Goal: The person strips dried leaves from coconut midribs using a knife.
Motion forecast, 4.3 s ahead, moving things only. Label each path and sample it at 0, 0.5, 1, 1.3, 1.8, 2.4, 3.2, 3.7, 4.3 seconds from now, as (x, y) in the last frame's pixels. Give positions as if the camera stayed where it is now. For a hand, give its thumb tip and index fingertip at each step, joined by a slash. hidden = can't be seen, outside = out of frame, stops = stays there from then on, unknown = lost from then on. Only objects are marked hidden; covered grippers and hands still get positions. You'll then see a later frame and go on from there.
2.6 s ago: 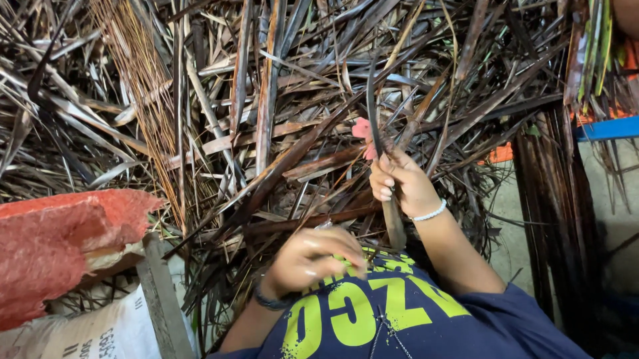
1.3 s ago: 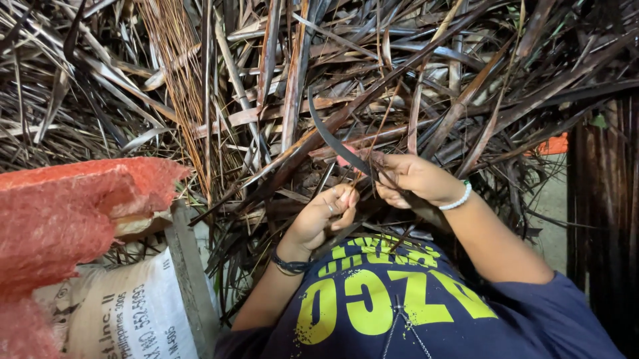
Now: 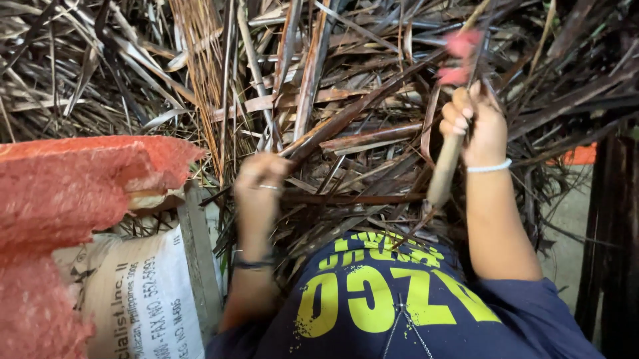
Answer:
curved knife with wooden handle: (467, 95) (432, 90) (439, 100) (446, 107) (450, 96) (438, 117) (387, 168) (387, 160) (385, 160)
dried coconut leaflet with midrib: (289, 40) (289, 40) (289, 40) (289, 40) (264, 32) (270, 48) (398, 74) (421, 71) (420, 70)
right hand: (474, 81)/(472, 108) (431, 84)/(431, 103) (440, 94)/(440, 106) (446, 97)/(446, 113) (443, 97)/(447, 100) (436, 129)/(421, 109) (393, 164)/(378, 169) (389, 151)/(394, 171) (389, 162)/(376, 147)

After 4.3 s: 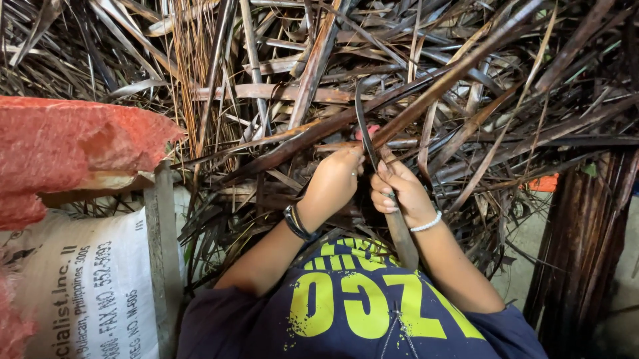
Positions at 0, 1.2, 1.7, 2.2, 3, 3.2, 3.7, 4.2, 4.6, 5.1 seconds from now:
curved knife with wooden handle: (377, 165) (368, 190) (372, 190) (375, 195) (366, 184) (386, 153) (486, 111) (391, 148) (500, 119) (608, 172)
dried coconut leaflet with midrib: (444, 82) (427, 91) (460, 94) (487, 103) (442, 92) (446, 101) (456, 125) (463, 87) (469, 124) (305, 105)
left hand: (356, 162)/(360, 160) (355, 190)/(358, 202) (356, 187)/(352, 196) (366, 195)/(357, 205) (356, 184)/(359, 195) (345, 186)/(346, 203) (278, 205)/(280, 210) (378, 171)/(373, 166) (304, 194)/(300, 209) (205, 188)/(215, 202)
right hand: (382, 167)/(371, 150) (380, 194)/(361, 182) (384, 193)/(369, 192) (386, 200)/(373, 202) (372, 182)/(363, 185) (392, 164)/(387, 167) (485, 118)/(485, 111) (397, 158)/(399, 178) (507, 109)/(494, 94) (607, 153)/(635, 149)

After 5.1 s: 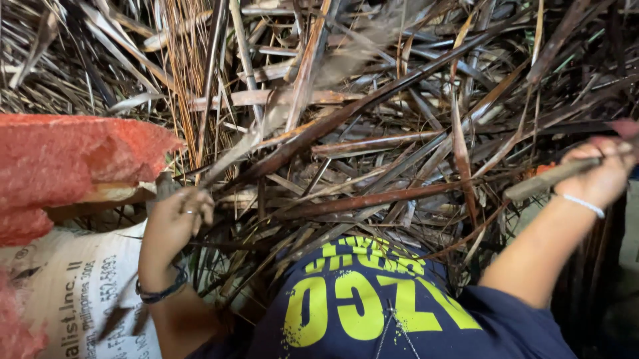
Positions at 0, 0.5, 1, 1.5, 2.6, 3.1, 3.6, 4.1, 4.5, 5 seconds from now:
curved knife with wooden handle: (604, 160) (517, 165) (416, 148) (439, 138) (437, 140) (514, 146) (495, 139) (508, 138) (518, 144) (538, 153)
dried coconut leaflet with midrib: (295, 105) (367, 39) (448, 98) (420, 91) (478, 143) (466, 141) (469, 135) (445, 149) (461, 175) (478, 176)
long flat pale leaf strip: hidden (337, 145) (364, 94) stops
narrow gray-brown leaf strip: hidden hidden hidden (446, 120) (454, 107) (454, 107) (454, 107) (454, 107) (454, 107) (454, 136)
left hand: (202, 193)/(212, 207) (355, 88)/(350, 49) (396, 173)/(395, 142) (343, 151)/(350, 141) (377, 180)/(383, 168) (326, 163)/(326, 159) (331, 166)/(329, 155) (227, 132)/(250, 129) (335, 166)/(332, 132) (359, 194)/(367, 188)
right hand: (602, 141)/(629, 135) (518, 163)/(504, 177) (417, 152)/(414, 148) (436, 143)/(432, 128) (429, 163)/(422, 145) (520, 146)/(511, 154) (502, 135)/(489, 144) (533, 127)/(505, 144) (531, 138)/(508, 151) (573, 138)/(535, 169)

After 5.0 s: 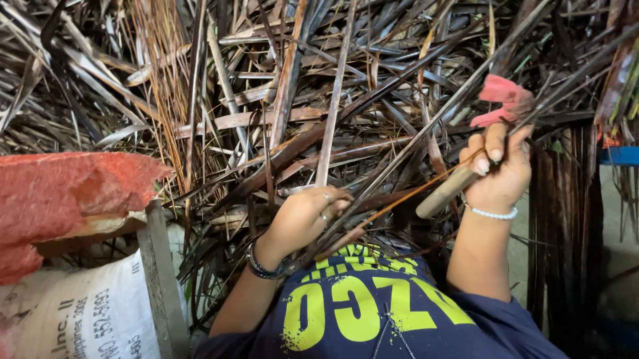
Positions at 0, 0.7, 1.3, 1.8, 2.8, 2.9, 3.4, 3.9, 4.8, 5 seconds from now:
curved knife with wooden handle: (499, 145) (475, 132) (364, 167) (357, 175) (348, 194) (349, 192) (340, 187) (449, 105) (342, 186) (400, 142)
dried coconut leaflet with midrib: (449, 173) (401, 117) (413, 116) (414, 125) (366, 140) (368, 138) (385, 124) (379, 133) (394, 107) (388, 121)
left hand: (342, 203)/(349, 196) (328, 179)/(339, 181) (347, 181)/(343, 171) (339, 180)/(341, 175) (335, 185)/(341, 197) (336, 186)/(343, 196) (313, 194)/(319, 189) (227, 239)/(235, 251) (318, 187)/(315, 198) (307, 206)/(305, 209)
right hand: (526, 127)/(499, 160) (483, 120)/(448, 120) (370, 171)/(357, 139) (364, 182)/(349, 159) (358, 199)/(338, 182) (357, 195)/(336, 175) (346, 194)/(329, 175) (449, 99)/(453, 81) (349, 192)/(321, 171) (399, 149)/(408, 171)

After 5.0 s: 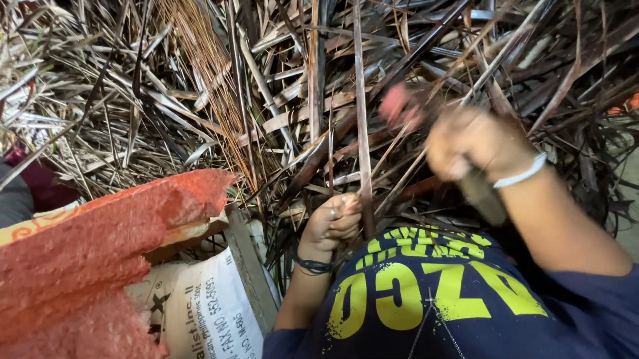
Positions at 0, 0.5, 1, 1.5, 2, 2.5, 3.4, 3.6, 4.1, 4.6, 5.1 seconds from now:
curved knife with wooden handle: (439, 130) (448, 119) (464, 96) (462, 127) (432, 128) (428, 128) (482, 81) (558, 43) (410, 146) (540, 70) (381, 171)
dried coconut leaflet with midrib: (424, 105) (420, 120) (424, 120) (410, 143) (407, 134) (398, 138) (411, 129) (409, 132) (402, 119) (416, 129) (427, 122)
left hand: (352, 209)/(349, 212) (359, 205)/(373, 220) (358, 207)/(368, 200) (364, 203)/(375, 197) (356, 205)/(360, 196) (337, 220)/(345, 214) (325, 207)/(337, 210) (270, 223)/(282, 222) (336, 157)/(344, 157) (322, 207)/(326, 202) (344, 189)/(352, 184)
right hand: (439, 138)/(454, 162) (445, 139)/(432, 99) (462, 95)/(441, 60) (449, 138)/(458, 149) (436, 134)/(409, 110) (427, 135)/(406, 119) (477, 96)/(467, 47) (547, 29)/(566, 43) (443, 113)/(421, 139) (559, 45)/(559, 30) (380, 171)/(356, 162)

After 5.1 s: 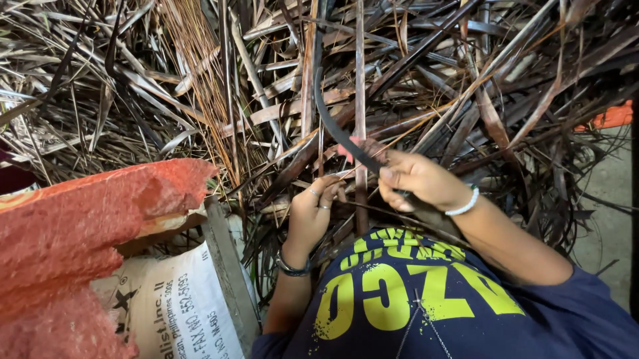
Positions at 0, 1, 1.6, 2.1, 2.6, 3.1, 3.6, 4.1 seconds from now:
curved knife with wooden handle: (377, 168) (401, 139) (487, 92) (395, 148) (414, 132) (413, 133) (416, 129) (424, 120)
dried coconut leaflet with midrib: (424, 122) (408, 97) (407, 119) (413, 95) (414, 99) (414, 101) (412, 103) (403, 109)
left hand: (336, 184)/(344, 180) (316, 206)/(326, 208) (297, 223)/(302, 229) (311, 213)/(317, 225) (307, 201)/(307, 200) (311, 203)/(315, 208) (311, 206)/(315, 219) (304, 208)/(312, 217)
right hand: (377, 168)/(352, 157) (401, 149)/(380, 106) (486, 95)/(481, 45) (400, 152)/(374, 127) (416, 133)/(394, 106) (416, 136)/(396, 114) (418, 132)/(399, 101) (430, 117)/(417, 118)

